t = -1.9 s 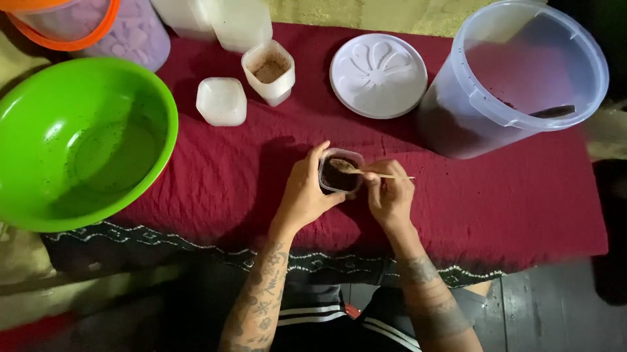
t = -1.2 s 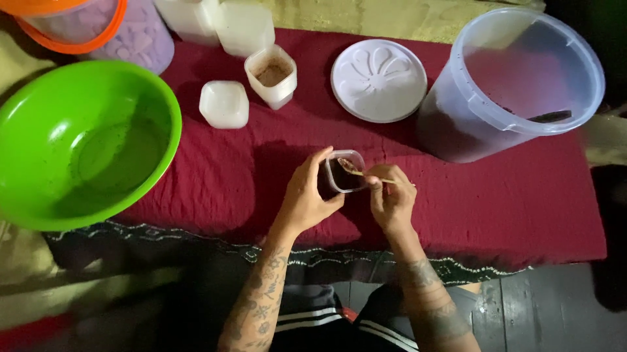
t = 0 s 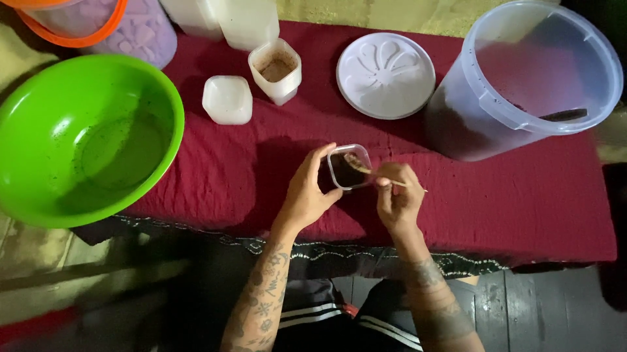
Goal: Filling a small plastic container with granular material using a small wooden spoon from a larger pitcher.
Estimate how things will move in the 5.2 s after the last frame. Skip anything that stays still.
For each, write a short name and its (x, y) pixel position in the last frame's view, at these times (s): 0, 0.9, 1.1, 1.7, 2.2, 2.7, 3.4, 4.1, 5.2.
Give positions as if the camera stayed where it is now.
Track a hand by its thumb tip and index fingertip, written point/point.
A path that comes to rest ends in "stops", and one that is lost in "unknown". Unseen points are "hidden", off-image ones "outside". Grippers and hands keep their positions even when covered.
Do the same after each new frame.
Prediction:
small wooden spoon: (379, 176) (382, 175) (374, 179) (371, 178) (372, 174) (373, 176) (371, 176) (383, 175) (367, 180)
left hand: (340, 193)/(336, 144) (343, 194)/(338, 144) (342, 194)/(339, 147) (339, 196)/(339, 150) (339, 194)/(332, 144) (340, 197)/(332, 141) (356, 194)/(333, 142) stops
right hand: (381, 179)/(374, 174) (386, 175)/(377, 171) (370, 179)/(364, 175) (370, 179)/(361, 177) (376, 172)/(368, 172) (375, 175)/(366, 172) (367, 177)/(364, 177) (386, 171)/(375, 170) (368, 186)/(363, 183)

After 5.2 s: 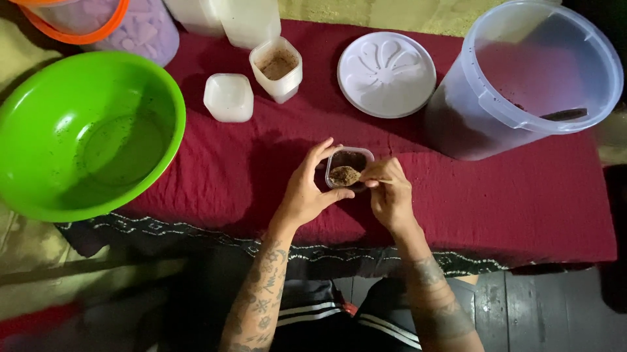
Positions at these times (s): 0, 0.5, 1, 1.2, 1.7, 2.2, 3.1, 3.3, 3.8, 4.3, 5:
small wooden spoon: (365, 178) (370, 175) (380, 174) (381, 174) (378, 174) (375, 176) (394, 163) (397, 163) (382, 167) (377, 169) (379, 173)
right hand: (366, 184)/(362, 181) (371, 179)/(362, 174) (383, 173)/(372, 169) (381, 173)/(375, 170) (375, 172)/(370, 169) (370, 176)/(369, 175) (401, 153)/(406, 160) (405, 153)/(409, 159) (384, 162)/(382, 164) (377, 163)/(373, 166) (385, 166)/(375, 168)

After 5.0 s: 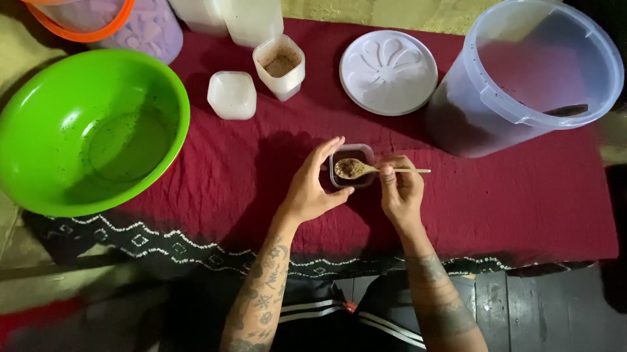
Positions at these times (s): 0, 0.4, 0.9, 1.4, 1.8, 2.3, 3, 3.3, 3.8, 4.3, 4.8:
small clear plastic container: (352, 166) (351, 166) (350, 164) (368, 165) (465, 176) (482, 217) (476, 222) (477, 218) (482, 212) (478, 233) (479, 223)
small wooden spoon: (381, 170) (380, 172) (381, 166) (589, 98) (536, 158) (563, 181) (532, 114) (537, 113) (590, 118) (527, 126) (586, 122)
left hand: (352, 191)/(340, 139) (351, 190)/(339, 138) (345, 188)/(340, 140) (383, 193)/(364, 141) (466, 222)/(481, 139) (467, 254)/(503, 184) (462, 258)/(493, 192) (462, 254)/(497, 187) (465, 246)/(494, 179) (465, 269)/(496, 204) (467, 256)/(496, 187)
right hand: (387, 163)/(377, 165) (387, 166)/(376, 168) (387, 162)/(378, 164) (578, 107)/(581, 102) (534, 160)/(528, 154) (551, 178)/(549, 174) (535, 117)/(521, 115) (538, 113)/(524, 110) (585, 126)/(574, 110) (528, 125)/(519, 121) (604, 113)/(584, 115)

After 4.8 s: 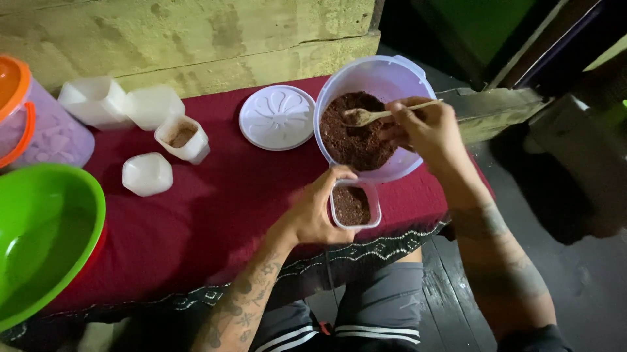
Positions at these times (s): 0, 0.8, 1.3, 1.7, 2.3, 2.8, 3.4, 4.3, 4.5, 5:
small clear plastic container: (355, 205) (356, 152) (278, 199) stops
small wooden spoon: (391, 112) (432, 106) (327, 177) (313, 193) (306, 203) (306, 199) (303, 201) (312, 210) (312, 208) (309, 201)
left hand: (357, 234)/(355, 175) (368, 177)/(347, 123) (289, 220)/(269, 177) (287, 222)/(267, 179) (290, 225)/(265, 178) (289, 230)/(270, 180) (290, 228)/(266, 179) (268, 223)/(268, 181) stops
right hand: (393, 105)/(391, 108) (443, 98)/(434, 99) (334, 172)/(332, 172) (307, 193)/(304, 190) (308, 200)/(306, 203) (312, 194)/(308, 200) (307, 196)/(306, 201) (317, 215)/(313, 206) (317, 213)/(313, 204) (318, 200)/(311, 195)

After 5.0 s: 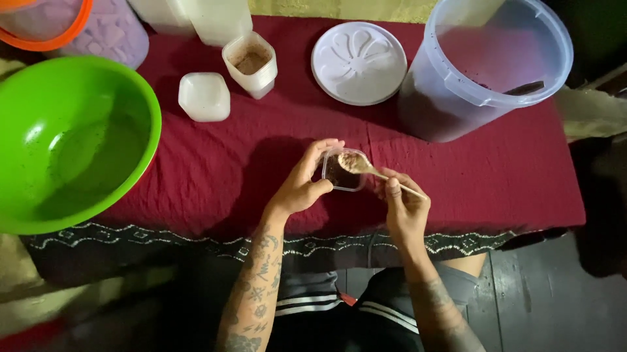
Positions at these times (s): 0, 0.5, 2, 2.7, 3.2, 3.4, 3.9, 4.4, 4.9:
small wooden spoon: (380, 176) (373, 178) (368, 175) (379, 172) (365, 177) (363, 179) (365, 174) stops
left hand: (329, 188)/(338, 139) (328, 189)/(340, 142) (339, 191)/(334, 137) (344, 194)/(338, 138) (345, 195)/(338, 134) (342, 193)/(337, 135) (341, 191)/(335, 137) (344, 195)/(339, 139) (351, 200)/(341, 139)
right hand: (392, 178)/(383, 170) (375, 175)/(369, 178) (372, 173)/(371, 175) (389, 169)/(381, 175) (371, 173)/(365, 176) (367, 178)/(364, 180) (371, 170)/(369, 175) stops

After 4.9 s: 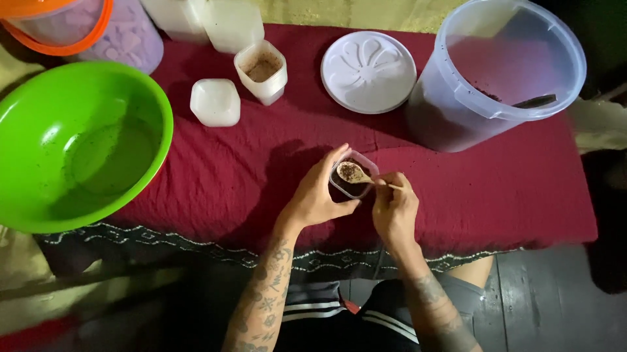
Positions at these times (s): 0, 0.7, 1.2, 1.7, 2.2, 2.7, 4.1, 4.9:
small wooden spoon: (371, 181) (371, 173) (372, 176) (376, 177) (373, 179) (371, 173) (378, 168) (363, 178)
left hand: (356, 207)/(348, 146) (363, 206)/(342, 176) (369, 263)/(374, 244) (358, 223)/(332, 165) (344, 196)/(332, 141) (351, 196)/(332, 143) (344, 192)/(329, 145) (345, 194)/(331, 146)
right hand: (380, 177)/(376, 182) (380, 171)/(373, 174) (383, 171)/(375, 176) (391, 174)/(381, 178) (385, 171)/(375, 179) (379, 169)/(371, 176) (382, 163)/(381, 169) (367, 175)/(362, 177)

